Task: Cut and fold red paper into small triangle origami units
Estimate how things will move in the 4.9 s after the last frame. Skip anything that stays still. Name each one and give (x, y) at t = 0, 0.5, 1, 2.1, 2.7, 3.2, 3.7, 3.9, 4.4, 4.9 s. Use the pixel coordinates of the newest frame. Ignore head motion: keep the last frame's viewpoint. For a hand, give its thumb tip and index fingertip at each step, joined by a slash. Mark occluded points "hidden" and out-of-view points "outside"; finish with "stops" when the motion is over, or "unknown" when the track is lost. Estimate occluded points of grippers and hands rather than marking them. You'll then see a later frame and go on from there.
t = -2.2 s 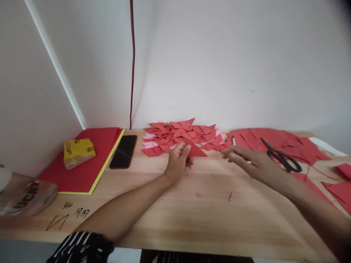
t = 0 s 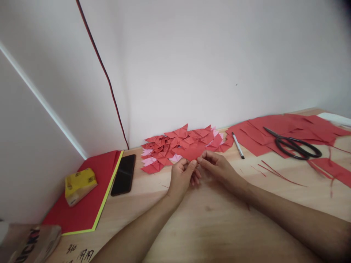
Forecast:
red paper triangle: (192, 153) (191, 154) (194, 156) (195, 155) (201, 159) (196, 157) stops
left hand: (197, 160)/(195, 168) (193, 159)/(191, 168) (189, 157)/(186, 165) (188, 158)/(184, 165) (194, 161)/(191, 168) (190, 160)/(187, 166) (197, 163)/(192, 163) (196, 163)/(192, 165) (191, 166)/(189, 171) (188, 165)/(190, 171)
right hand: (199, 158)/(203, 166) (197, 161)/(201, 167) (196, 163)/(201, 170) (197, 163)/(204, 170) (196, 166)/(197, 172) (196, 165)/(199, 171) stops

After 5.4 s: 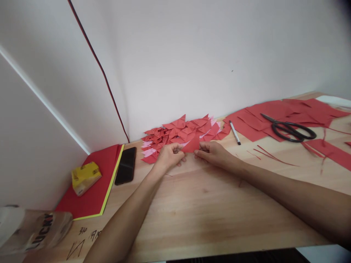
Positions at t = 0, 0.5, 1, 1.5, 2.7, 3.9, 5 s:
left hand: (184, 155)/(186, 154) (191, 157)/(190, 159) (185, 154)/(185, 157) (189, 154)/(187, 155) (193, 151)/(188, 155) (190, 155)/(187, 159) (192, 159)/(190, 163)
right hand: (195, 152)/(198, 158) (195, 156)/(199, 159) (196, 155)/(199, 159) (195, 154)/(201, 158) (194, 156)/(200, 160) (196, 154)/(199, 159) (195, 160)/(198, 162)

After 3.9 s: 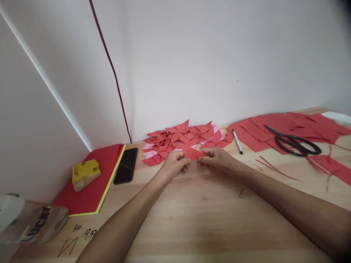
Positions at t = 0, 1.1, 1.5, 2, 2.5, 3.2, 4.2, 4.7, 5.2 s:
left hand: (191, 160)/(188, 164) (193, 164)/(191, 168) (191, 165)/(188, 171) (189, 166)/(189, 171) (188, 164)/(187, 169) stops
right hand: (197, 159)/(200, 164) (196, 166)/(199, 168) (195, 167)/(199, 170) (195, 167)/(199, 168) (195, 164)/(199, 167) stops

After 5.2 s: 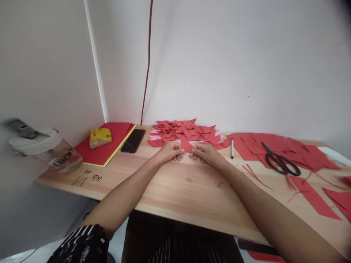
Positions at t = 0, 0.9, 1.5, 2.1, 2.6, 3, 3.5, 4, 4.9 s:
red paper triangle: (186, 145) (185, 145) (186, 145) (186, 146) (186, 145) (186, 145) (190, 146) (185, 147) (196, 156)
left hand: (185, 152)/(181, 155) (185, 151)/(181, 154) (185, 151)/(183, 154) (186, 151)/(183, 153) (186, 151)/(183, 153) (185, 151)/(183, 154) (186, 153)/(185, 156) (183, 152)/(182, 155) (189, 160)/(190, 163)

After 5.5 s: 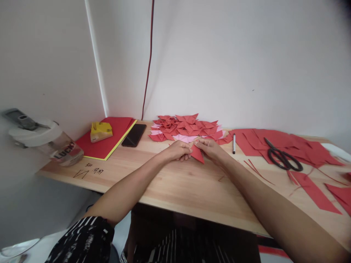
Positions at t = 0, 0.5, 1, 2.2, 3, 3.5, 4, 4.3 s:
red paper triangle: (197, 153) (196, 155) (196, 153) (196, 150) (193, 141) (191, 142) (190, 141) (195, 142)
left hand: (191, 152)/(189, 157) (191, 152)/(189, 157) (192, 151)/(189, 156) (192, 149)/(189, 156) (190, 143)/(187, 151) (188, 142)/(184, 149) (188, 141)/(184, 148) (192, 144)/(188, 151)

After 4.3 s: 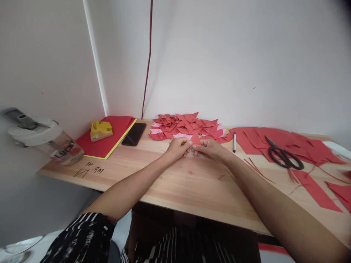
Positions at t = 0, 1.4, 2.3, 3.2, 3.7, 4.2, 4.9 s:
red paper triangle: (195, 141) (201, 154) (198, 153) (194, 149) (196, 147) (197, 146) (190, 147)
left hand: (192, 143)/(189, 150) (196, 150)/(193, 155) (196, 150)/(189, 155) (193, 141)/(192, 147) (198, 150)/(201, 139) (199, 149)/(202, 138) (192, 143)/(191, 138)

